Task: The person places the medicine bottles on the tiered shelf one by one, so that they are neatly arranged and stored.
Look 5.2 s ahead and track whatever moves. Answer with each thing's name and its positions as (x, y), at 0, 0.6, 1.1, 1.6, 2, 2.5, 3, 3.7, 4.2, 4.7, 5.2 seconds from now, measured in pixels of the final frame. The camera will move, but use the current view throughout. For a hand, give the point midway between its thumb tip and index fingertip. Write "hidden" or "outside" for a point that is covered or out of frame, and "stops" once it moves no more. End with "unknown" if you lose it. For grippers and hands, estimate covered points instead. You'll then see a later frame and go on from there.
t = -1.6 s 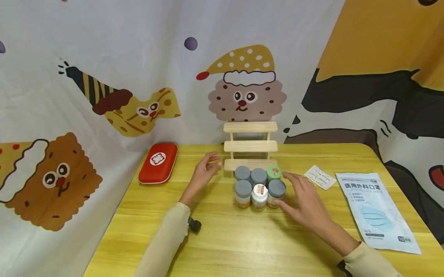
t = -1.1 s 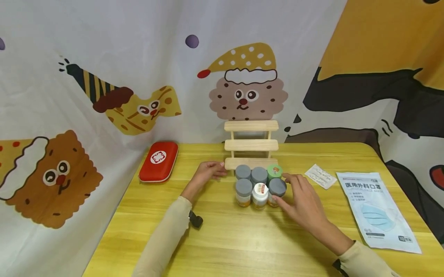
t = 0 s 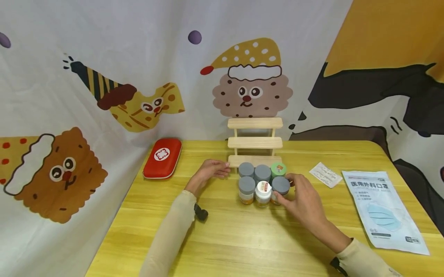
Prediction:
gray-capped bottle with white and orange label: (280, 190) (287, 189) (283, 177) (269, 156) (262, 142) (253, 124) (246, 111) (240, 112) stops
right hand: (282, 186) (290, 185) (286, 174) (272, 149) (264, 131) (255, 114) (248, 101) (241, 100) (240, 100) (246, 106) (252, 122)

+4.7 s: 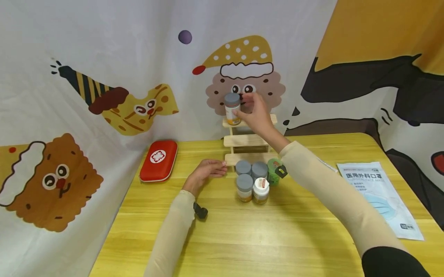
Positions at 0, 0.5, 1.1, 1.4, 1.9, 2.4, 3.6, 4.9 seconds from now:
white medicine bottle with white cap: (261, 190) (261, 190) (261, 190) (261, 190) (261, 190) (260, 190) (261, 190) (264, 140)
right hand: (240, 104) (246, 119) (258, 152) (263, 168) (267, 184) (265, 186) (265, 186) (268, 136)

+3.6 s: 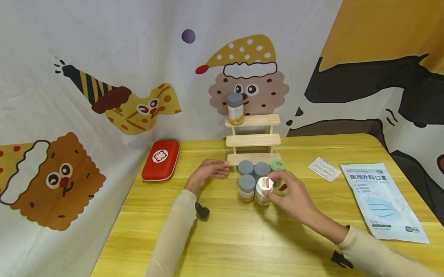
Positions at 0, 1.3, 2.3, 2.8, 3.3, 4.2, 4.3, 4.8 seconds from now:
white medicine bottle with white cap: (264, 191) (267, 141) (254, 111) (253, 109) stops
right hand: (268, 187) (272, 136) (258, 103) (256, 99) (255, 98) (262, 114) (262, 117) (260, 141)

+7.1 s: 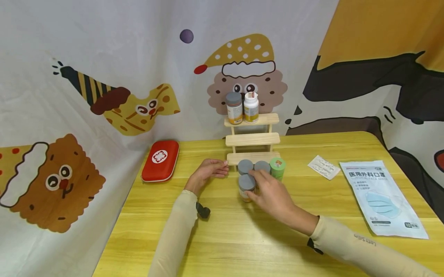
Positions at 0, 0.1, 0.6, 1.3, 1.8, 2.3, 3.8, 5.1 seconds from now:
gray-capped bottle with white and orange label: (247, 188) (247, 188) (246, 193) (254, 186) (259, 170) (268, 139) (273, 106) (270, 105)
right hand: (248, 184) (248, 184) (245, 192) (254, 181) (258, 164) (270, 135) (276, 96) (280, 107)

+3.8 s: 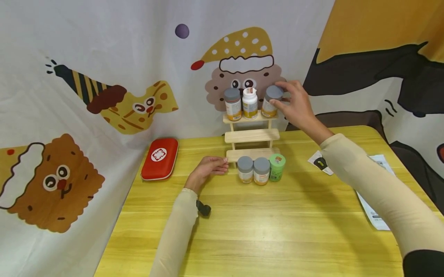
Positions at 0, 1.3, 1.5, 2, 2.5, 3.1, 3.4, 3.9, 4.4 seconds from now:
right hand: (275, 91) (279, 102) (279, 109) (285, 126) (288, 143) (281, 155) (280, 158) (280, 160) (284, 153)

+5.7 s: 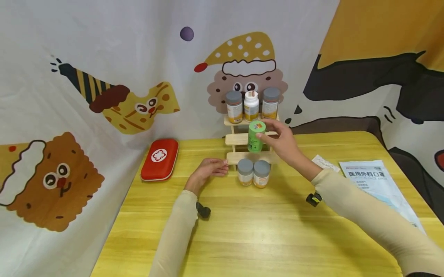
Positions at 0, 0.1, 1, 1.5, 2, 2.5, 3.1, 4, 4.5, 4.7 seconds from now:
green medicine bottle: (255, 136) (252, 135) (237, 129) stops
right hand: (260, 126) (256, 126) (241, 121) (238, 118) (237, 118) (245, 121) (256, 136) (264, 164) (263, 169) (262, 169)

